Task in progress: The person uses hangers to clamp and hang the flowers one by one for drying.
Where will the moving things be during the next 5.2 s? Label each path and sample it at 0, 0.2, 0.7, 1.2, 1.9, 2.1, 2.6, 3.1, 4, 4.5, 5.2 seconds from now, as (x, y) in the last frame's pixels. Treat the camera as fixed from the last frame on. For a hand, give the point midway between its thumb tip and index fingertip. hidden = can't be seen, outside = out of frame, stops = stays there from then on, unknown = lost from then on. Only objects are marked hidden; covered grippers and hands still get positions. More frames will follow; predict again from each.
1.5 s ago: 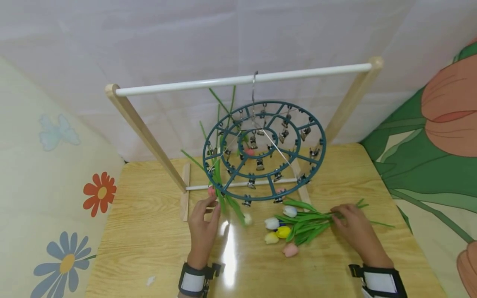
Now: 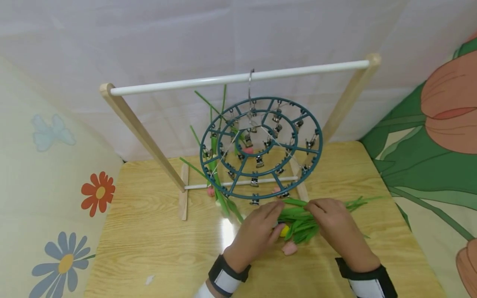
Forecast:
round teal clip hanger: (261, 148) (261, 148) (261, 148) (261, 148) (261, 148) (262, 148) (262, 148) (261, 148) (262, 148) (257, 152) (250, 154)
light blue tulip: (313, 212) (305, 213) (299, 213) (286, 214) (248, 213) (240, 212) (228, 202) (229, 199) (230, 197) (209, 194) (193, 188)
left hand: (295, 215) (291, 215) (285, 215) (275, 216) (260, 218) (259, 220) (258, 216) (260, 214) (260, 215) (239, 211) (222, 204)
right hand: (319, 207) (312, 211) (302, 212) (297, 222) (265, 201) (261, 202) (264, 206) (263, 209) (263, 211) (292, 216) (332, 207)

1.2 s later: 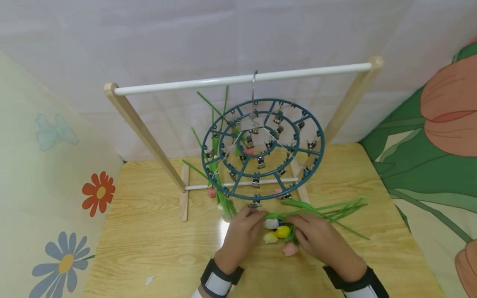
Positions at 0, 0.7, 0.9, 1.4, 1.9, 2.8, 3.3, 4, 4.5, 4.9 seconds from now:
round teal clip hanger: (263, 149) (263, 149) (263, 149) (263, 149) (263, 149) (263, 149) (258, 152) (251, 155) stops
light blue tulip: (287, 215) (250, 213) (241, 212) (229, 202) (230, 200) (232, 197) (211, 193) (196, 186) (194, 189) (199, 198)
left hand: (276, 217) (260, 219) (260, 221) (258, 217) (261, 215) (261, 216) (240, 211) (223, 205) stops
right hand: (298, 223) (266, 202) (262, 203) (265, 207) (264, 210) (264, 212) (292, 218) (332, 209) (344, 214) (347, 217)

